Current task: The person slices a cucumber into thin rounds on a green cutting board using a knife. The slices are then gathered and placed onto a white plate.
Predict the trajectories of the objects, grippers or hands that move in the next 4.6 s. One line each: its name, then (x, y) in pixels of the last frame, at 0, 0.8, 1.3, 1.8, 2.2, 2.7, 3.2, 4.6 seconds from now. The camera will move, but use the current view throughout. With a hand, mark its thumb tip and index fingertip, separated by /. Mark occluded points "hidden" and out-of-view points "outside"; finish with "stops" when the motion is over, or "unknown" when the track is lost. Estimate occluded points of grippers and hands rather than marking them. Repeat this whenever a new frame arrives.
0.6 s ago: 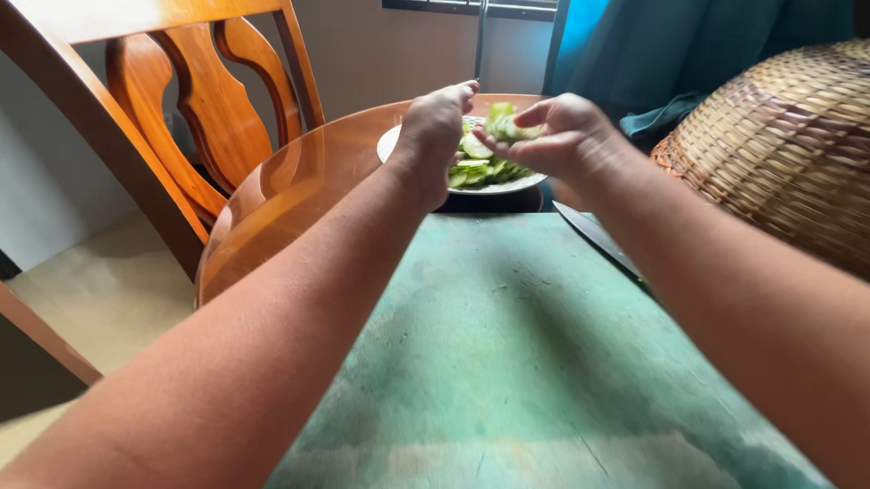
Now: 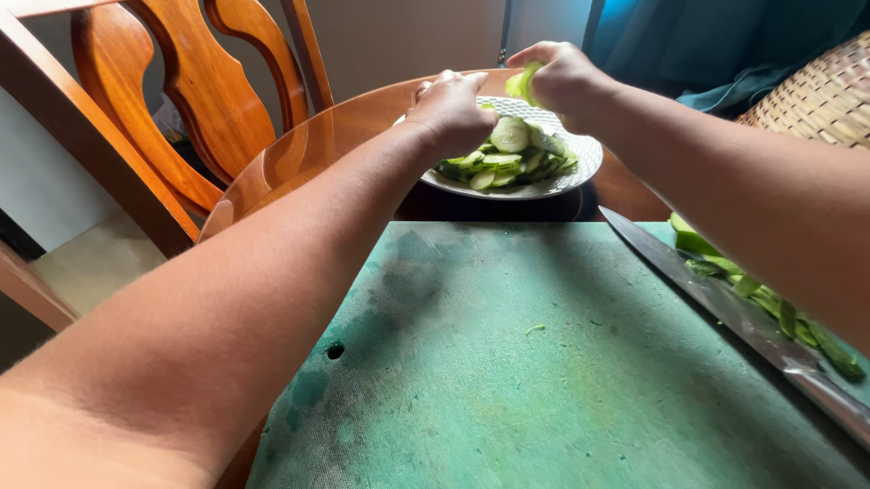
bunch of thin cucumber slices: (523, 86) (475, 131) (473, 134) (478, 134) (473, 139) (478, 155) (495, 188) (477, 380)
left hand: (488, 113)/(478, 72) (429, 156)/(429, 127) (422, 140)/(431, 118) (470, 142)/(457, 124) (470, 140)/(458, 123) (469, 161)/(470, 144) (491, 208)/(458, 159) outside/(393, 239)
right hand: (530, 89)/(511, 67) (515, 147)/(495, 108) (530, 134)/(530, 112) (499, 151)/(501, 133) (490, 159)/(488, 145) (480, 160)/(484, 157) (468, 231)/(479, 199) outside/(642, 300)

